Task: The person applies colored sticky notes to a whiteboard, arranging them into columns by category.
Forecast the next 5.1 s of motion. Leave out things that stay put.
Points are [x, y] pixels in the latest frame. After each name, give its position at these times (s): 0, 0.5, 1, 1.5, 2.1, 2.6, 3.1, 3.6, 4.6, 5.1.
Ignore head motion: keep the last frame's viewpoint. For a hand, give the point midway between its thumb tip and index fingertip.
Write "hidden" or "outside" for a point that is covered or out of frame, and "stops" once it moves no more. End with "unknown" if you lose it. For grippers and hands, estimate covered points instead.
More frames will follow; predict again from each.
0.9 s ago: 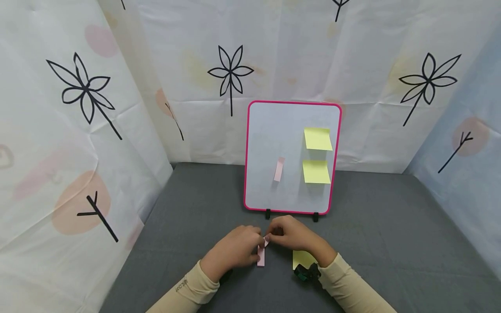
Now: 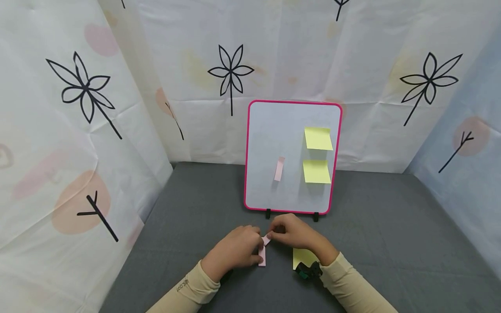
narrow pink sticky note: [267, 239] [268, 237] [268, 236] [269, 233] [272, 225] [271, 226] [270, 226] [278, 208] [289, 140] [287, 133]
left hand: [260, 258] [260, 258] [259, 259] [258, 260] [259, 260] [259, 258] [260, 257] [260, 256] [266, 206] [276, 171]
right hand: [267, 238] [269, 236] [270, 234] [272, 231] [275, 226] [276, 226] [276, 227] [285, 214] [295, 145] [291, 138]

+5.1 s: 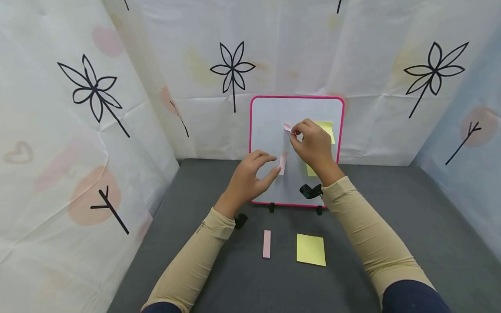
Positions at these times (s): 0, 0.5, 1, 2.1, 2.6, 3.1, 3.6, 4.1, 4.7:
left hand: [277, 166] [280, 144] [283, 134] [283, 134] [282, 134] [282, 135] [281, 135] [274, 156] [250, 179]
right hand: [292, 133] [290, 139] [288, 140] [292, 132] [289, 132] [289, 131] [293, 132] [309, 143] [325, 168]

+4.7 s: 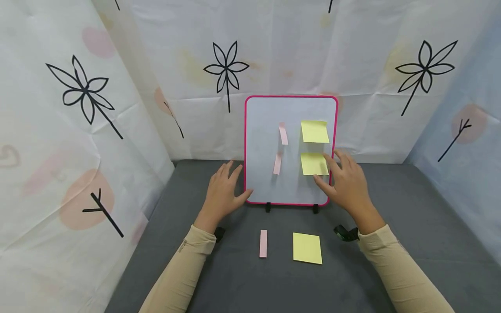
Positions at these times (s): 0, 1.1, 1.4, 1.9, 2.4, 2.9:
right hand: [320, 166] [328, 169] [329, 169] [337, 167] [338, 170] [339, 173]

